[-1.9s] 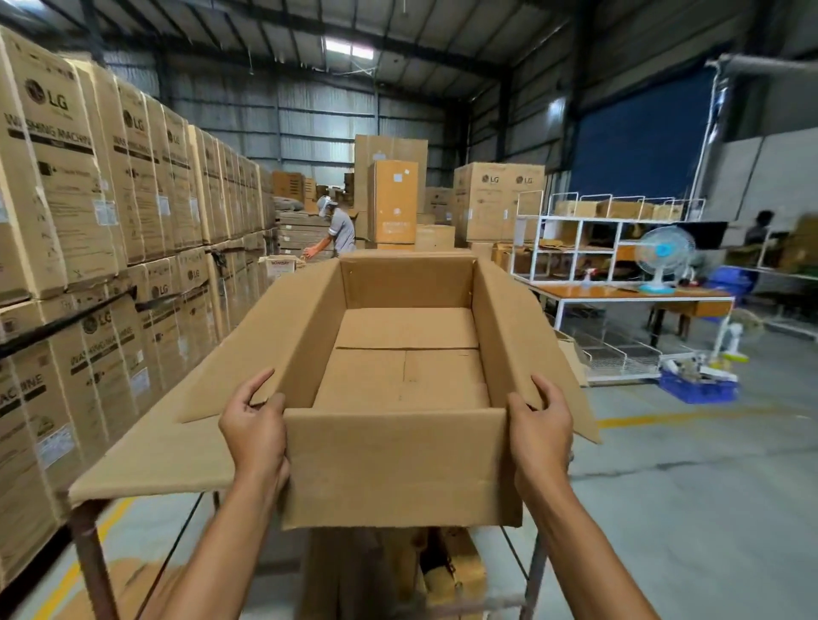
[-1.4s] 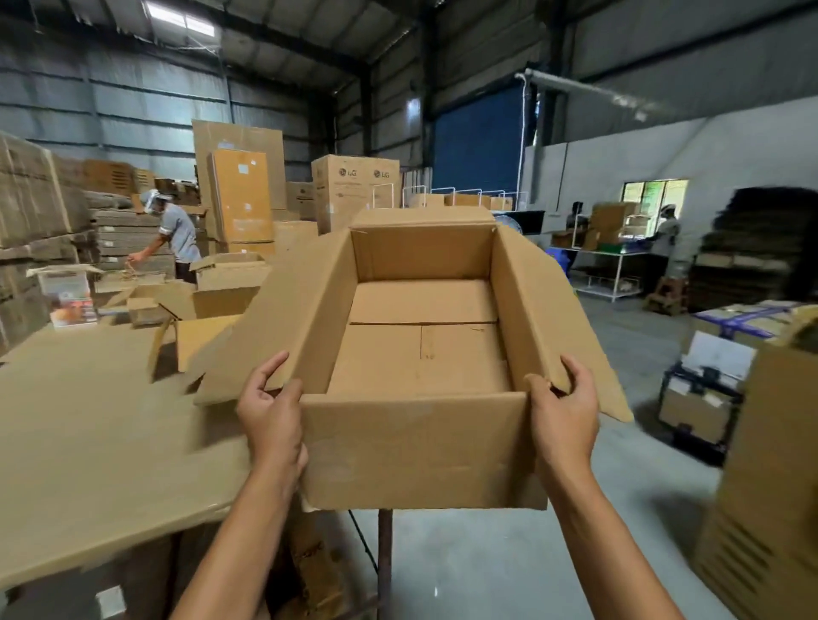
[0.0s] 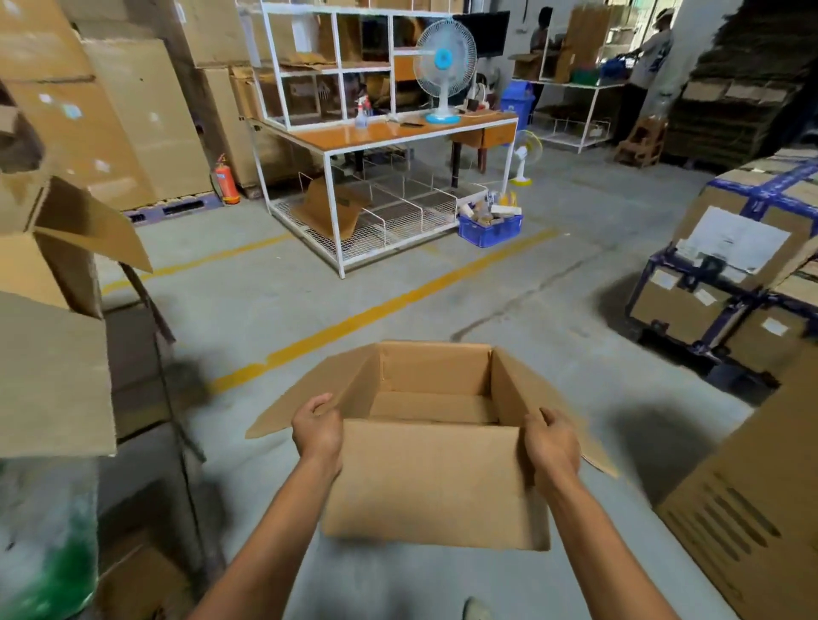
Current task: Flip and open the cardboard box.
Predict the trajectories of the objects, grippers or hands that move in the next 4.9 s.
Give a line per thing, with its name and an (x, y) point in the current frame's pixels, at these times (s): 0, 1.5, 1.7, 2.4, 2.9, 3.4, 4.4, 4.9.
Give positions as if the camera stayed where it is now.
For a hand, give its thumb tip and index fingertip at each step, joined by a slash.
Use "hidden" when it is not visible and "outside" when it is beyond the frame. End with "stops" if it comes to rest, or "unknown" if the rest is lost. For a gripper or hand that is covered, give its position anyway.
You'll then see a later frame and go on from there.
shallow brown cardboard box: (435, 435) (196, 69) (150, 44) (41, 23) outside outside outside outside
left hand: (342, 413)/(335, 394) (122, 85)/(111, 56) (71, 63)/(58, 35) outside outside outside outside outside
right hand: (530, 418)/(535, 408) (272, 86)/(276, 67) (223, 67)/(221, 43) (58, 29)/(48, 14) outside outside outside outside

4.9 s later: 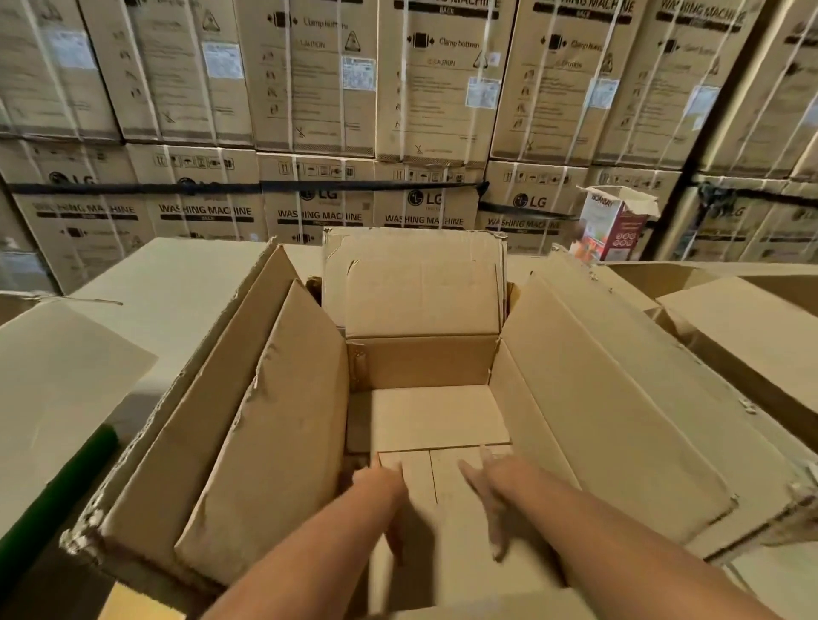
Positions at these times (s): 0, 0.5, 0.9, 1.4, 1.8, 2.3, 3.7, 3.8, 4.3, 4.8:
shallow brown cardboard box: (428, 441) (427, 432) (438, 513) stops
green and white printed cardboard box: (51, 415) (51, 415) (51, 415) (51, 415) (51, 415) (51, 415) (88, 438) (92, 443) (49, 478) outside
left hand: (403, 509)/(397, 454) (391, 511)/(395, 451) (413, 402)/(406, 326) unknown
right hand: (484, 519)/(459, 452) (457, 516)/(451, 458) (454, 420)/(477, 322) unknown

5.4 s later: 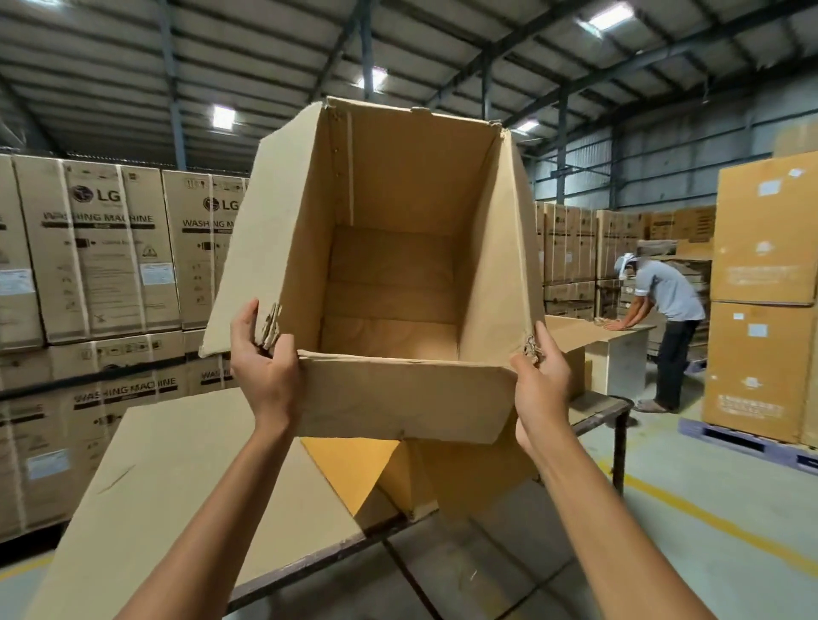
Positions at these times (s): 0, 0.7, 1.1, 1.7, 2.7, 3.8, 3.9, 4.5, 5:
green and white printed cardboard box: (396, 288) (424, 292) (424, 326) (431, 365) (430, 382) (390, 396) (391, 398) (403, 400) (426, 387)
left hand: (284, 338)/(260, 300) (380, 308)/(360, 290) (404, 317)/(388, 306) (415, 355)/(402, 345) (410, 375)/(400, 379) (378, 355)/(365, 341) (378, 356)/(366, 341) (381, 363)/(369, 353) (418, 371)/(412, 380)
right hand: (515, 357)/(539, 322) (507, 305)/(516, 287) (493, 308)/(485, 302) (488, 345)/(491, 342) (485, 353)/(483, 352) (412, 354)/(410, 339) (412, 355)/(410, 337) (434, 350)/(429, 343) (467, 359)/(461, 362)

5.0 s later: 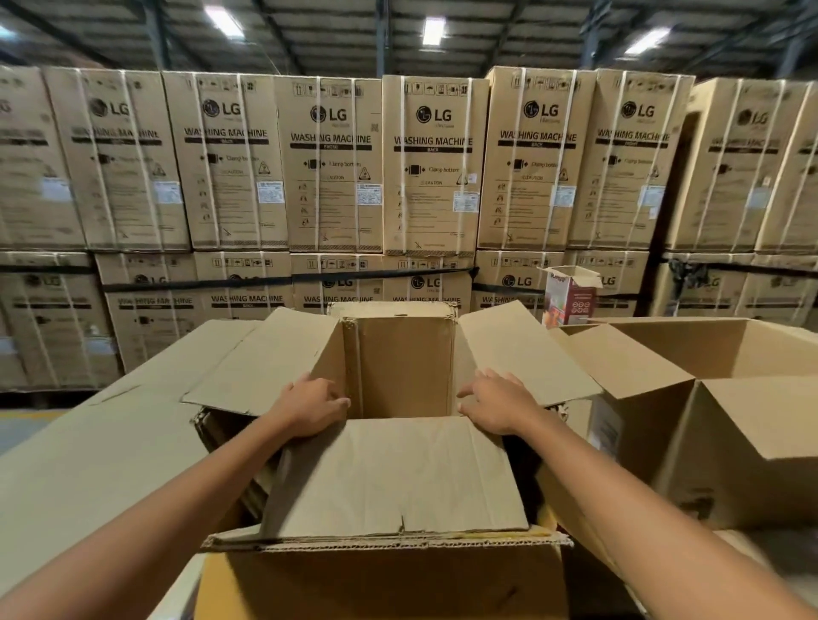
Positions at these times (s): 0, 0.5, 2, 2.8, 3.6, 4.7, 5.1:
green and white printed cardboard box: (399, 415) (401, 398) hidden hidden (300, 388) stops
deep brown cardboard box: (703, 415) (703, 415) (703, 415) (703, 415) (654, 412) (682, 422) (672, 427)
left hand: (346, 398)/(338, 408) (353, 419)/(349, 432) outside outside outside/(787, 362) outside (810, 412)/(777, 394)
right hand: (459, 399)/(457, 397) (440, 444)/(453, 408) unknown

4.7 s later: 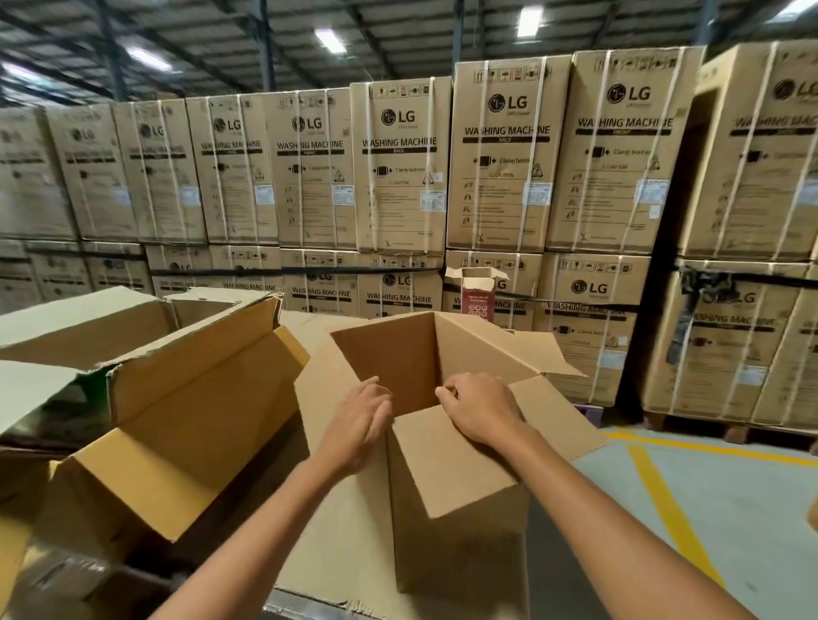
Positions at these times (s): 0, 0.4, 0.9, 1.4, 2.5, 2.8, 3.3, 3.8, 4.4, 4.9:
deep brown cardboard box: (435, 428) (431, 432) (429, 435) (397, 443) outside outside outside outside (29, 330) (149, 336)
left hand: (391, 396)/(396, 413) (351, 409)/(348, 390) (356, 403)/(349, 434) (282, 427)/(295, 447) outside outside outside outside (12, 295)/(26, 291) (145, 287)/(151, 268)
right hand: (439, 382)/(442, 396) (508, 382)/(535, 387) (515, 400)/(524, 413) (473, 481)/(524, 471) outside outside outside (15, 321)/(24, 308) (63, 310)/(61, 310) (189, 299)/(222, 278)

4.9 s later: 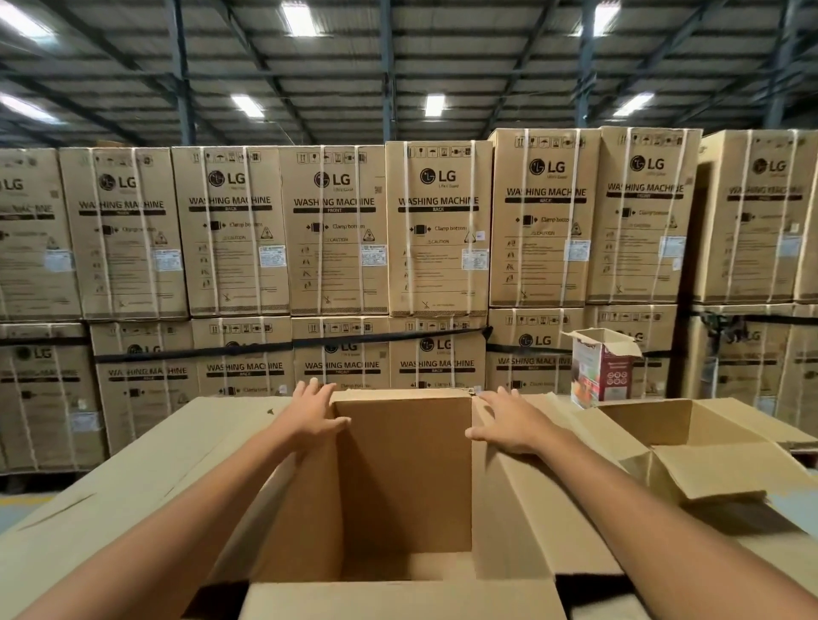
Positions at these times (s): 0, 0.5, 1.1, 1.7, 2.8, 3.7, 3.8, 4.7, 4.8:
deep brown cardboard box: (406, 505) (410, 495) (354, 608) (354, 608) hidden hidden hidden hidden hidden
left hand: (350, 414)/(334, 380) (349, 424)/(337, 400) (356, 517)/(359, 460) outside unknown
right hand: (465, 430)/(481, 387) (465, 420)/(460, 404) (375, 541)/(389, 508) outside unknown

